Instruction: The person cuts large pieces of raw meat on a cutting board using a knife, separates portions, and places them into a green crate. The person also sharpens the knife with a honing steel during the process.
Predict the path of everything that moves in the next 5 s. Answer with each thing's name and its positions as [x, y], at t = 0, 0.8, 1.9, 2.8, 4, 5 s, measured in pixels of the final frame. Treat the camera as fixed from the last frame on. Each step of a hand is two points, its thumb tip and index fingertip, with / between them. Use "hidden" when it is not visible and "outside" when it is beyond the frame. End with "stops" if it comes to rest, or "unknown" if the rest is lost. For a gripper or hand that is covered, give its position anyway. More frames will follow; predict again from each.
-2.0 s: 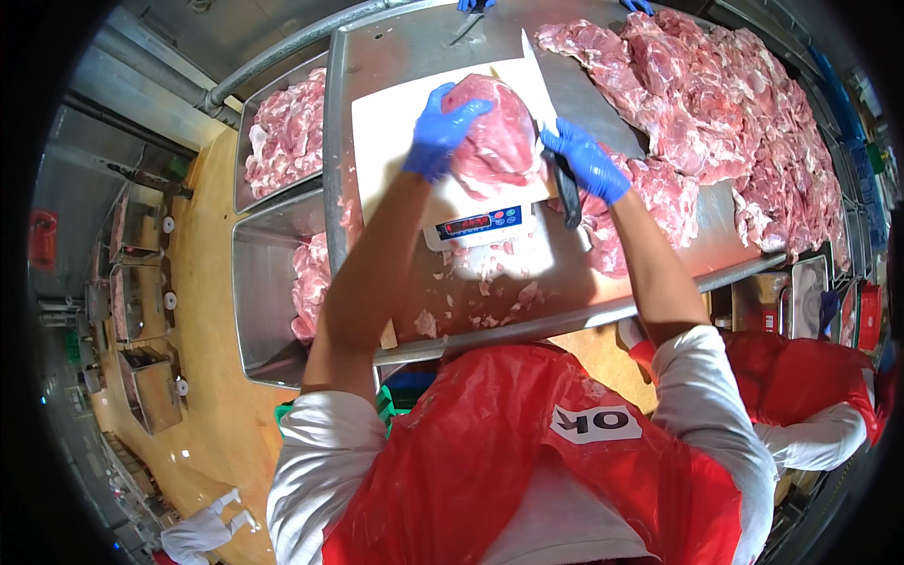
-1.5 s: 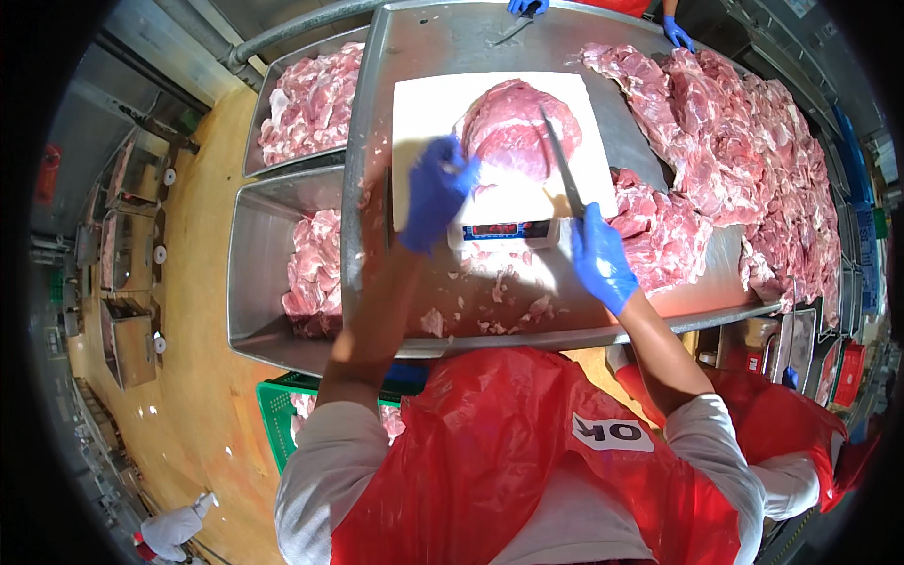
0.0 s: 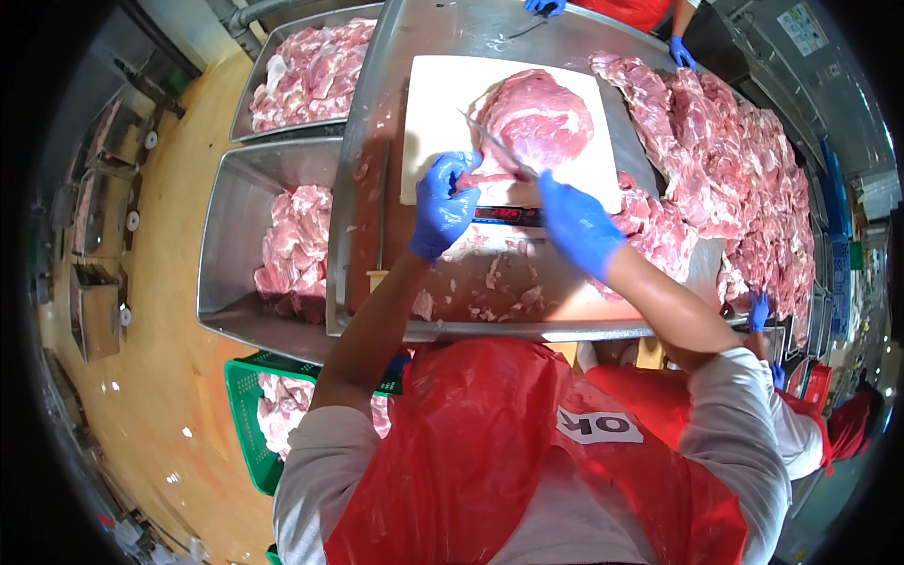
large round chunk of raw meat: [533, 123] [537, 121] [537, 121] [547, 139] [539, 129] [534, 121]
long black-handled butcher knife: [530, 172] [511, 168] [647, 238] [549, 184] [545, 210] [579, 99]
thick strip of trimmed meat: [477, 178] [458, 175] hidden hidden hidden hidden
small pale meat trimming: hidden hidden hidden [500, 160] [461, 163] hidden
left hand: [470, 179]/[471, 173] [444, 183]/[433, 189] [400, 36]/[405, 25] [502, 170]/[494, 171] [446, 162]/[449, 165] [541, 141]/[529, 78]
right hand: [550, 208]/[548, 189] [521, 192]/[526, 192] [637, 258]/[637, 263] [561, 215]/[567, 210] [566, 238]/[569, 225] [577, 91]/[564, 97]

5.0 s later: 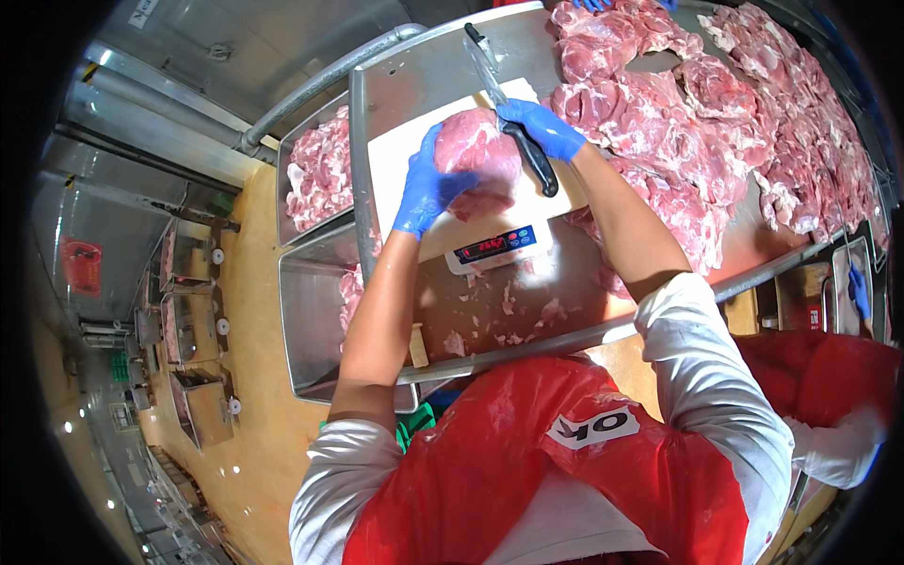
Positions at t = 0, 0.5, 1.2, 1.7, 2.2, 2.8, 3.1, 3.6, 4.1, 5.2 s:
large round chunk of raw meat: [477, 158] [458, 157] [458, 154] [475, 165] [481, 161] [481, 156] [486, 157] [477, 147] [465, 166] [465, 166]
long black-handled butcher knife: [506, 116] [577, 165] [518, 139] [523, 98] [489, 203] [512, 247] [559, 213] [465, 168] [479, 185] [522, 260]
left hand: [478, 178]/[447, 127] [416, 148]/[417, 134] [413, 127]/[416, 123] [455, 194]/[426, 173] [449, 169]/[441, 156] [448, 181]/[440, 167] [454, 170]/[440, 155] [429, 165]/[433, 170] [416, 180]/[408, 179] [359, 102]/[365, 94]
right hand: [498, 111]/[493, 122] [568, 177]/[560, 180] [512, 133]/[510, 141] [517, 92]/[519, 103] [490, 213]/[495, 207] [522, 271]/[527, 258] [555, 241]/[567, 235] [452, 180]/[467, 181] [477, 193]/[488, 190] [510, 252]/[523, 254]

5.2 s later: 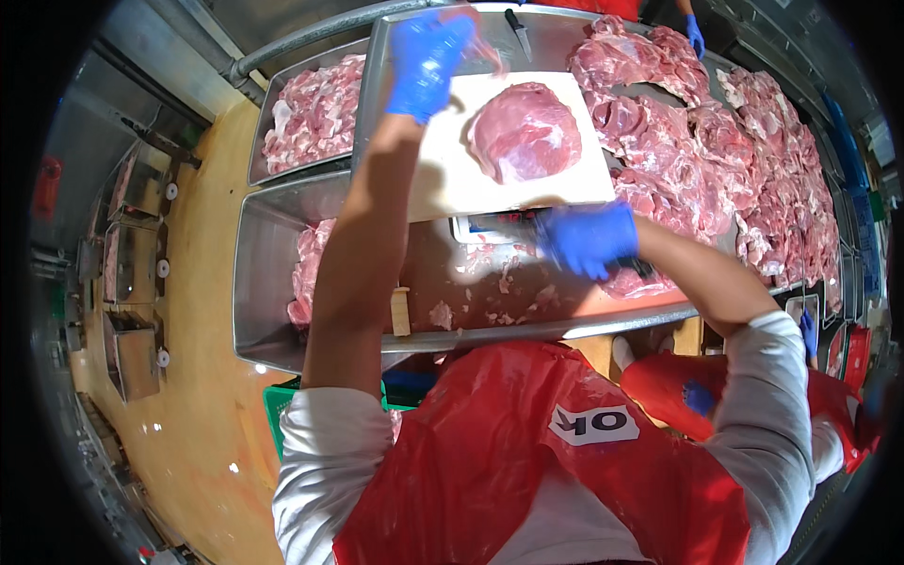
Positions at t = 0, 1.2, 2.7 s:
long black-handled butcher knife: [551, 237] [678, 216] [549, 147]
left hand: [469, 28]/[471, 25] [353, 64]/[335, 60] [490, 133]/[486, 123]
right hand: [543, 227]/[550, 232] [675, 215]/[668, 223] [548, 155]/[548, 170]

